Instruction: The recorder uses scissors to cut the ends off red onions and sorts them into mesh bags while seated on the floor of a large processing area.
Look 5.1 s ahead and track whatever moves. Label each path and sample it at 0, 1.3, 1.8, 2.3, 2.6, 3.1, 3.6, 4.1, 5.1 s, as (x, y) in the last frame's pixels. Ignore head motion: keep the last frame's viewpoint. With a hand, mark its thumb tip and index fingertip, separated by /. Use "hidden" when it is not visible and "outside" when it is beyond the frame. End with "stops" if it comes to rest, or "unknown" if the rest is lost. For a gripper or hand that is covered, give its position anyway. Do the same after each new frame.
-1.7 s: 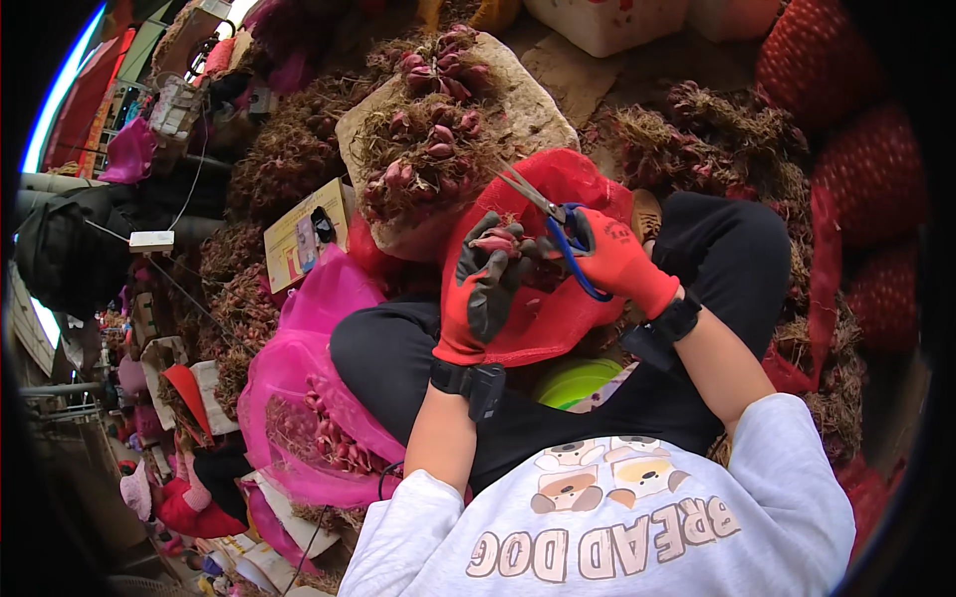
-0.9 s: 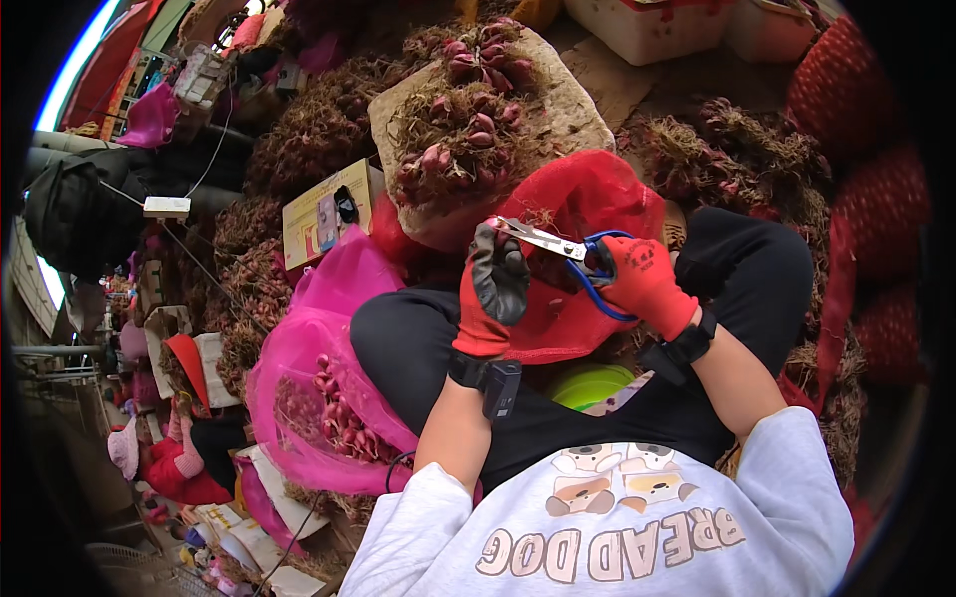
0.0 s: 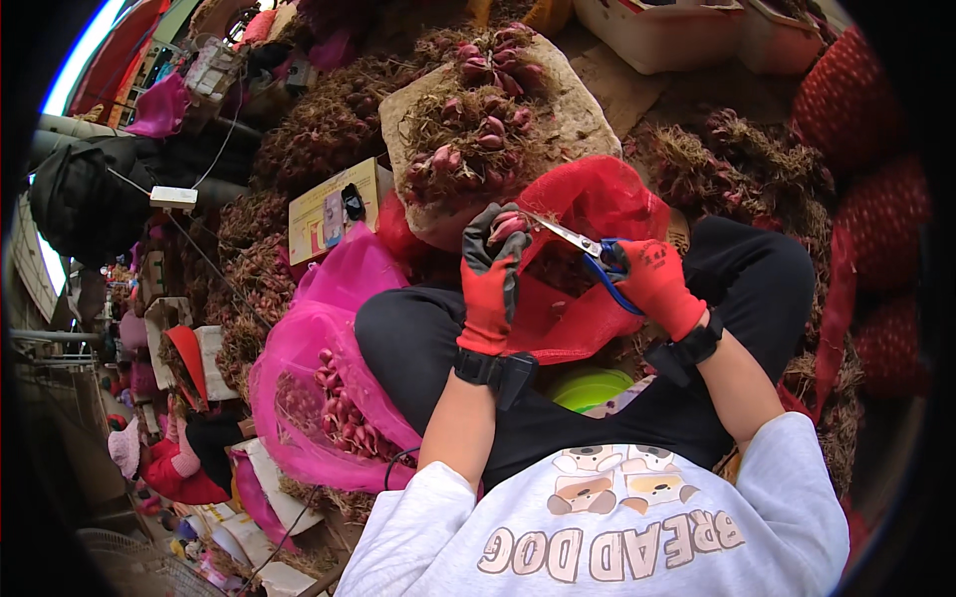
blue-handled scissors: (593, 249) (625, 223) (611, 230) (623, 222) (646, 203) (596, 206) (590, 236) (639, 230) (630, 168)
red mesh bag with trimmings: (575, 272) (575, 272) (575, 272) (575, 272) (575, 272) (575, 272) (556, 259) (574, 249) (576, 257)
small red onion cluster: (508, 225) (575, 254) (573, 262) (553, 259) (284, 406) hidden hidden hidden hidden
left hand: (515, 239)/(494, 206) (578, 277)/(569, 228) (578, 280)/(570, 245) (553, 282)/(543, 252) (301, 416)/(283, 396) (562, 308)/(558, 300) (497, 254)/(489, 239) (495, 223)/(502, 214) (548, 254)/(525, 208)
right hand: (601, 274)/(608, 255) (598, 254)/(585, 250) (597, 253)/(585, 246) (607, 247)/(595, 241) (630, 216)/(616, 220) (609, 232)/(624, 221) (615, 251)/(618, 235) (659, 248)/(657, 228) (631, 200)/(632, 195)

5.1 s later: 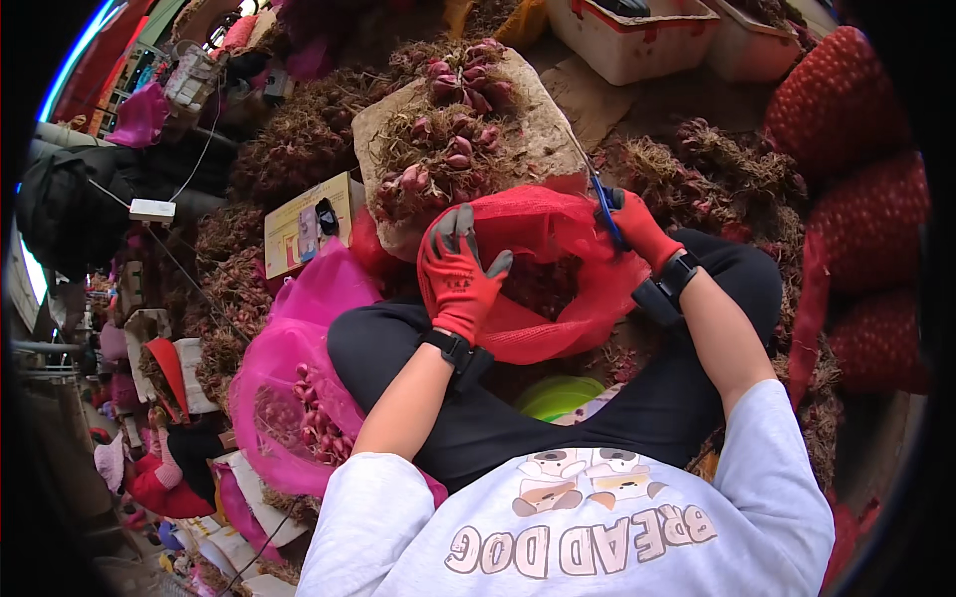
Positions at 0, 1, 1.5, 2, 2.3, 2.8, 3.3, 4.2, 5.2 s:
blue-handled scissors: (596, 182) (537, 239) (635, 159) (607, 184) (595, 186) (655, 248) (611, 227) (606, 183) (680, 129)
red mesh bag with trimmings: (538, 275) (551, 307) (564, 295) (573, 308) (539, 297) (541, 317) (541, 296) (540, 275) (550, 273)
left hand: (514, 268)/(491, 225) (489, 260)/(503, 258) (531, 404)/(514, 393) (503, 263)/(519, 270) (444, 259)/(458, 252) (404, 274)/(417, 259) (439, 243)/(418, 247) (454, 216)/(442, 213) (502, 234)/(495, 217)
right hand: (597, 213)/(598, 208) (555, 257)/(551, 235) (618, 170)/(610, 178) (598, 210)/(599, 217) (585, 223)/(605, 196) (667, 273)/(656, 263) (615, 230)/(628, 221) (617, 193)/(632, 192) (674, 158)/(682, 140)

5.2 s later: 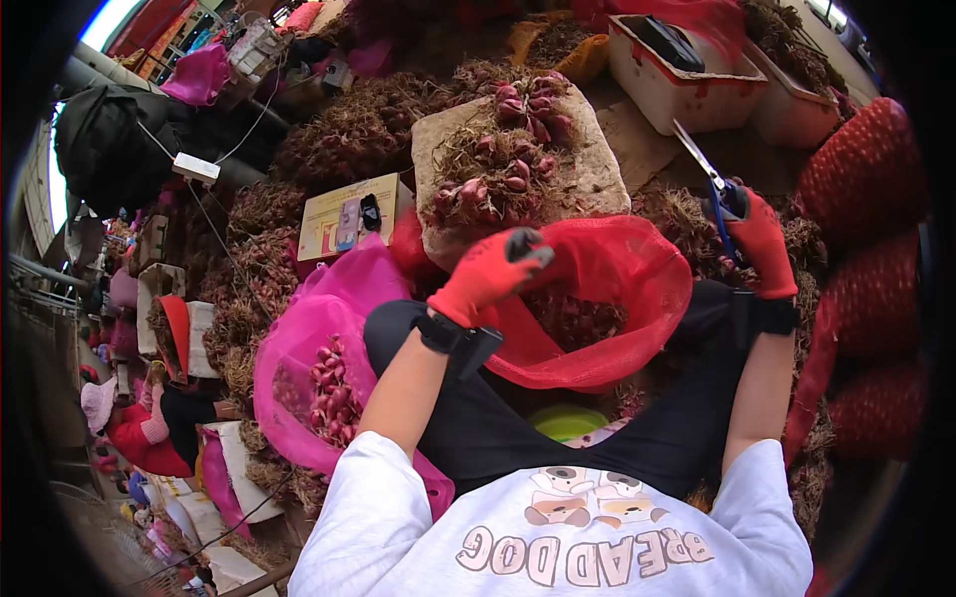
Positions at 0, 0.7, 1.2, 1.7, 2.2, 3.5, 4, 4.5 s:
blue-handled scissors: (717, 185) (545, 204) (538, 207) (559, 189) (558, 189) (493, 194) (591, 227) (614, 239)
small red onion cluster: hidden hidden hidden hidden hidden (431, 163) (567, 258) (537, 275)
left hand: (543, 259)/(537, 242) (469, 201)/(448, 181) (457, 210)/(458, 192) (511, 160)/(493, 132) (456, 183)/(443, 168) (419, 160)/(431, 154) (566, 267)/(585, 265) (536, 273)/(541, 266)
right hand: (708, 210)/(717, 195) (543, 219)/(531, 235) (538, 219)/(530, 227) (553, 202)/(550, 215) (559, 197)/(547, 207) (492, 201)/(476, 208) (584, 266)/(579, 265) (597, 271)/(592, 264)

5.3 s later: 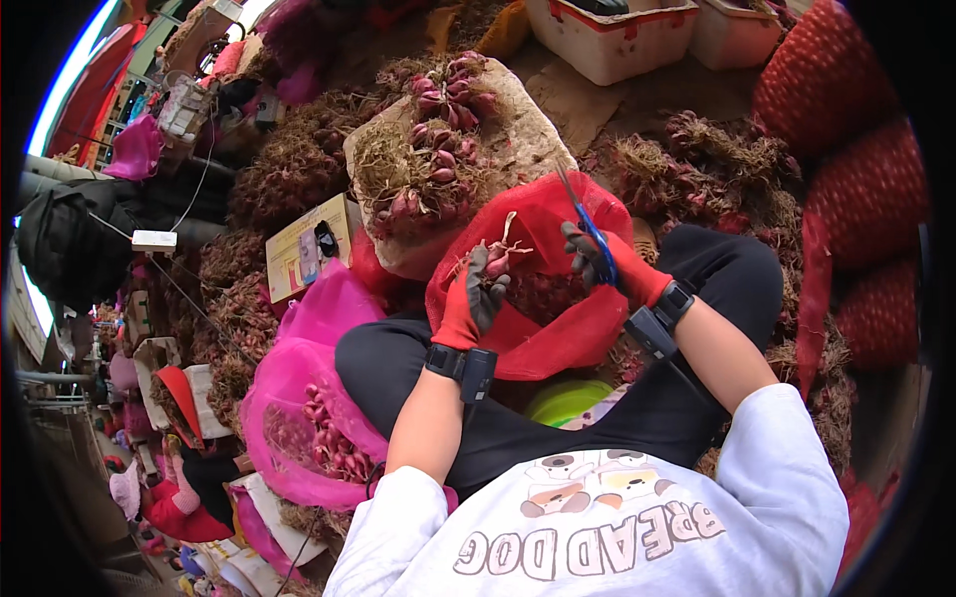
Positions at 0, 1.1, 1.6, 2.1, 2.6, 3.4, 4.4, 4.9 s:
blue-handled scissors: (584, 218) (567, 279) (559, 240) (579, 231) (585, 208) (586, 216) (562, 235) (561, 281)
small red onion cluster: (496, 260) (504, 267) (532, 276) (546, 281) (554, 267) (534, 254) (542, 283) (478, 246)
left hand: (477, 246)/(492, 250) (483, 249)/(498, 253) (532, 282)/(533, 264) (534, 288)/(534, 270) (502, 263)/(525, 283) (511, 273)/(513, 252) (541, 281)/(553, 272) (452, 243)/(459, 237)
right hand: (574, 232)/(566, 243) (559, 295)/(561, 310) (556, 266)/(548, 271) (558, 261)/(549, 261) (565, 240)/(562, 235) (564, 249)/(551, 243) (550, 272)/(545, 266) (556, 312)/(565, 280)

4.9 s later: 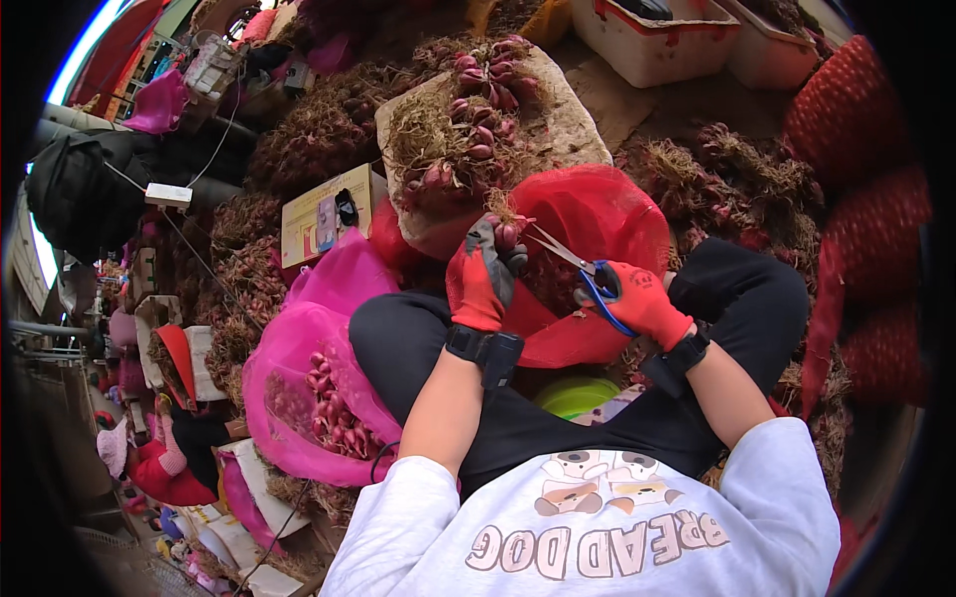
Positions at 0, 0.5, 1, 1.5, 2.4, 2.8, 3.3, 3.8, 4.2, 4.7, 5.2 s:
blue-handled scissors: (587, 272) (583, 270) (583, 267) (578, 269) (591, 254) (592, 255) (593, 258) (606, 228) (604, 222) (610, 223) (591, 237)
small red onion cluster: (506, 228) (531, 244) (532, 230) (513, 224) (518, 229) (515, 231) (520, 225) (554, 239) (572, 250) (566, 241) (562, 270)
left hand: (481, 221)/(488, 217) (528, 239)/(534, 231) (519, 234)/(520, 223) (522, 237)/(499, 199) (494, 227)/(515, 215) (493, 221)/(515, 225) (519, 228)/(518, 209) (561, 260)/(547, 226) (558, 274)/(554, 264) (545, 259)/(546, 246) (547, 275)/(546, 263)
right hand: (580, 302)/(591, 272) (576, 295)/(593, 274) (577, 285)/(585, 284) (578, 291)/(583, 285) (586, 278)/(597, 264) (605, 279)/(611, 255) (591, 283)/(594, 269) (596, 255)/(587, 263) (592, 247)/(582, 244) (594, 251)/(582, 247) (581, 259)/(575, 264)

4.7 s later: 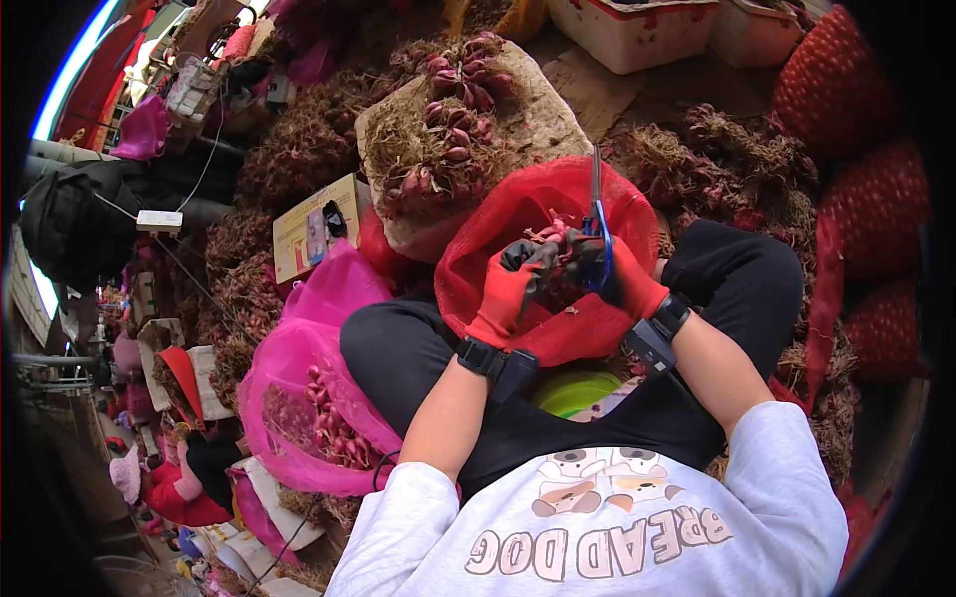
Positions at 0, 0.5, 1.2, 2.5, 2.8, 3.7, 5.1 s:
blue-handled scissors: (597, 216) (579, 232) (578, 227) (567, 248) (569, 247) (584, 224) (589, 224)
small red onion cluster: (554, 237) (552, 267) (551, 258) (546, 264) (549, 275) (571, 269) (577, 265)
left hand: (535, 257)/(535, 244) (538, 273)/(535, 261) (537, 259)/(543, 250) (537, 261)/(532, 236) (519, 262)/(514, 252) (564, 275)/(572, 258) (560, 270)/(566, 261)
right hand: (582, 246)/(570, 243) (570, 255)/(564, 261) (569, 243)/(565, 257) (573, 266)/(568, 244) (571, 277)/(566, 254) (576, 255)/(580, 239) (576, 264)/(567, 268)

